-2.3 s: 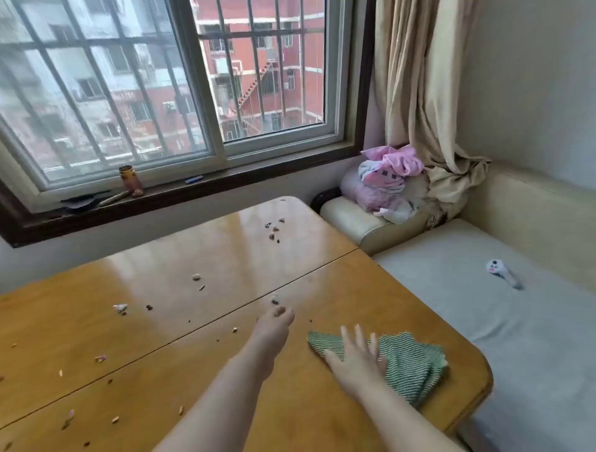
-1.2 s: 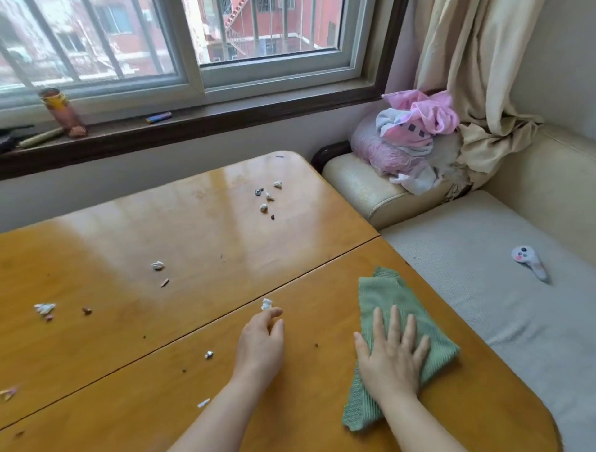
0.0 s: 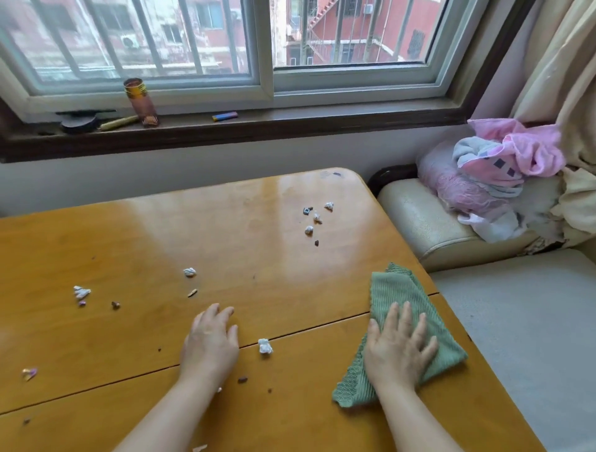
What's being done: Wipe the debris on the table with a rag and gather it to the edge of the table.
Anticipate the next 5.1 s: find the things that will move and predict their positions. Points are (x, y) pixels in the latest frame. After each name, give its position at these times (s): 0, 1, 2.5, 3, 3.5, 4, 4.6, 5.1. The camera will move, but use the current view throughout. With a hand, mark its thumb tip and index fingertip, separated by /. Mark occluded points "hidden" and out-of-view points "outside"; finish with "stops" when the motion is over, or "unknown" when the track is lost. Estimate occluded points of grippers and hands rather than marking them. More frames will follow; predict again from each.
green striped rag: (400, 334) outside (431, 401) (429, 377) (397, 281) (390, 243) (313, 222) (291, 210)
round white paper wad: (309, 230) (309, 230) (309, 230) (309, 230) (309, 230) (309, 230) (302, 242) (250, 270)
pointed white paper wad: (329, 206) (329, 206) (329, 206) (329, 206) (329, 206) (329, 206) (283, 230) (225, 269)
left hand: (233, 320)/(229, 301) (268, 380)/(272, 350) (368, 392)/(354, 360) (375, 383)/(358, 351) (365, 342)/(341, 319) (367, 310)/(334, 300) (299, 266)/(273, 262) (284, 265)/(284, 262)
right hand: (375, 321)/(397, 304) outside/(441, 441) (410, 403)/(415, 370) (411, 373)/(406, 353) (379, 286)/(376, 262) (381, 249)/(381, 229) (303, 227)/(296, 211) (285, 204)/(275, 199)

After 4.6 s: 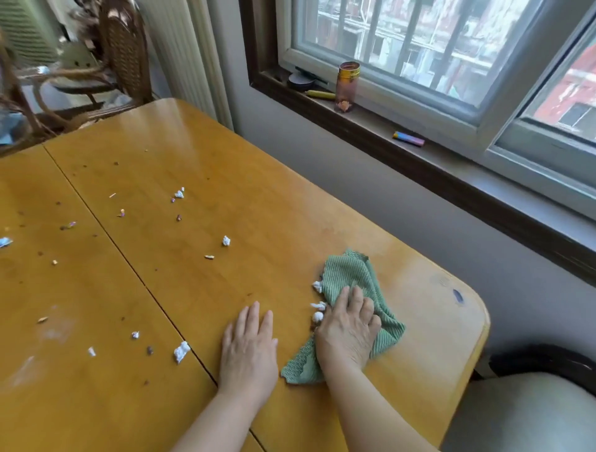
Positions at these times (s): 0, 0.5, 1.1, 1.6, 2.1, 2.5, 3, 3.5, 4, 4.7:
green striped rag: (352, 312) (345, 279) (337, 301) (400, 305) (395, 278) (347, 240) (446, 288) (367, 389) outside outside
round white paper wad: (318, 317) (251, 287) stops
pointed white paper wad: (318, 286) (241, 266) stops
left hand: (276, 332)/(268, 303) (267, 317)/(276, 313) (278, 301)/(283, 285) (308, 306)/(312, 290) (309, 305)/(317, 296) (302, 316)/(312, 315) (300, 313)/(312, 291) (235, 430)/(247, 405) outside outside
right hand: (334, 306)/(351, 284) (343, 267)/(346, 253) (336, 267)/(346, 269) (401, 296)/(416, 295) (366, 263)/(394, 251) (329, 241)/(342, 222) (437, 293)/(447, 275) (346, 400)/(367, 360) outside outside

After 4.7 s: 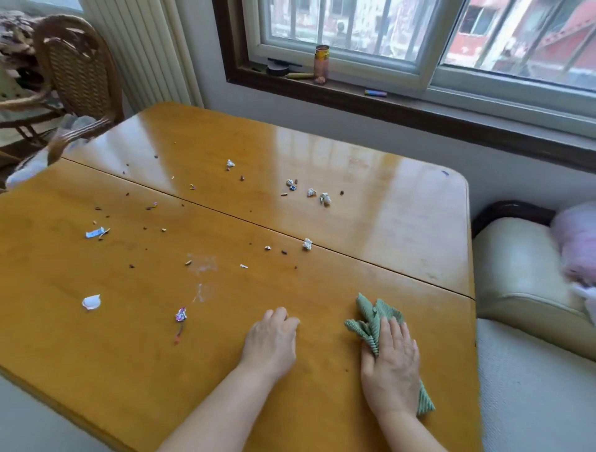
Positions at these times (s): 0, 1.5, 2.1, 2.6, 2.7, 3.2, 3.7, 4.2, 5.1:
green striped rag: (384, 337) (291, 263) (242, 315) (226, 325) (229, 355) (198, 303) (151, 269) (208, 260) (341, 235)
squarish white paper wad: (307, 244) (280, 235) (171, 224) (171, 224) (171, 224) (171, 224) (171, 224) (171, 224) hidden
left hand: (293, 325)/(297, 320) (180, 243)/(192, 240) (155, 219)/(165, 204) (153, 222)/(164, 204) (153, 223)/(165, 204) (152, 224)/(165, 204) (151, 224)/(164, 205) (155, 217)/(165, 205) (238, 192)/(246, 186)
right hand: (367, 349)/(383, 320) (274, 267)/(298, 253) (226, 310)/(260, 304) (207, 334)/(245, 323) (215, 346)/(247, 353) (177, 321)/(218, 305) (143, 284)/(174, 254) (198, 268)/(223, 245) (330, 238)/(356, 231)

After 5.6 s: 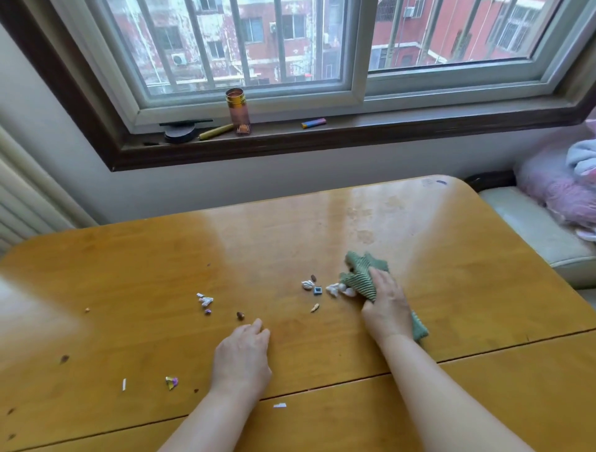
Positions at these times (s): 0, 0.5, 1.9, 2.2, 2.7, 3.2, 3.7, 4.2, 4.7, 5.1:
green striped rag: (372, 284) (338, 286) (380, 243) (347, 207) (247, 251) (256, 329) (195, 422) outside outside outside
round white paper wad: (349, 292) (272, 375) hidden hidden hidden hidden hidden hidden hidden hidden
pointed white paper wad: (332, 290) (253, 382) hidden hidden hidden hidden hidden hidden hidden hidden
left hand: (262, 335)/(271, 310) (221, 338)/(235, 330) (228, 270)/(234, 256) (226, 264)/(232, 264) (205, 267)/(220, 258) (121, 366)/(140, 343) (120, 431)/(122, 378) (121, 437)/(122, 380) outside/(92, 414) outside
right hand: (373, 302)/(372, 268) (349, 312)/(341, 271) (377, 258)/(382, 233) (339, 217)/(349, 199) (255, 261)/(236, 241) (280, 353)/(256, 314) (214, 451)/(198, 394) outside/(191, 436) outside outside

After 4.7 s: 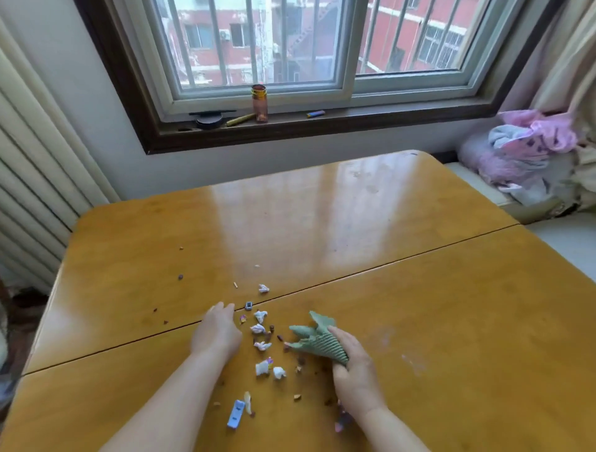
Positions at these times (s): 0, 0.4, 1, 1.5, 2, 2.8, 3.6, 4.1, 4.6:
green striped rag: (322, 341) (366, 398) (348, 421) (367, 369) (323, 257) (258, 204) (231, 211) (241, 293) (261, 330)
purple foil wrapper: hidden (339, 413) (303, 424) (277, 433) stops
small blue square piece: (249, 305) (249, 305) (249, 305) (249, 305) (249, 305) hidden hidden hidden (225, 329)
left hand: (224, 319)/(227, 296) (222, 363)/(225, 329) (216, 375)/(226, 328) (216, 328)/(227, 321) (233, 258)/(236, 251) (225, 239)/(230, 240) (219, 234)/(225, 230) (196, 286)/(203, 275) (181, 358)/(172, 330)
right hand: (340, 362)/(325, 324) (360, 428)/(363, 376) outside/(347, 396) (355, 385)/(377, 343) (318, 269)/(324, 241) (262, 212)/(250, 196) (240, 219)/(223, 209) (256, 305)/(229, 293) (275, 346)/(251, 318)

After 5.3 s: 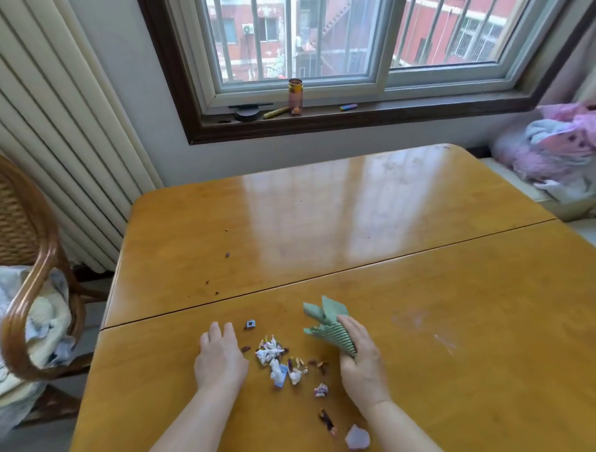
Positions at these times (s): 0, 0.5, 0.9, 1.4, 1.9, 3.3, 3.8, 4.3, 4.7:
green striped rag: (332, 328) (332, 375) (424, 421) (462, 437) (398, 387) (285, 208) (211, 194) (207, 284) (265, 294)
purple foil wrapper: (321, 390) (306, 394) (296, 382) stops
flat white paper scrap: (358, 437) (324, 438) (312, 419) stops
narrow blue and pink wrapper: (327, 421) (316, 416) (308, 407) stops
left hand: (233, 345)/(226, 316) (226, 357)/(223, 322) (272, 408)/(262, 367) outside/(268, 428) (201, 430)/(198, 388) (180, 240)/(177, 224) (173, 225)/(175, 213) (168, 273)/(177, 259) (179, 329)/(192, 313)
right hand: (347, 353)/(335, 315) (342, 402)/(337, 357) outside/(425, 403) outside/(462, 422) (390, 410)/(411, 384) (280, 216)/(289, 204) (217, 200)/(207, 188) (227, 292)/(195, 280) (280, 309)/(265, 285)

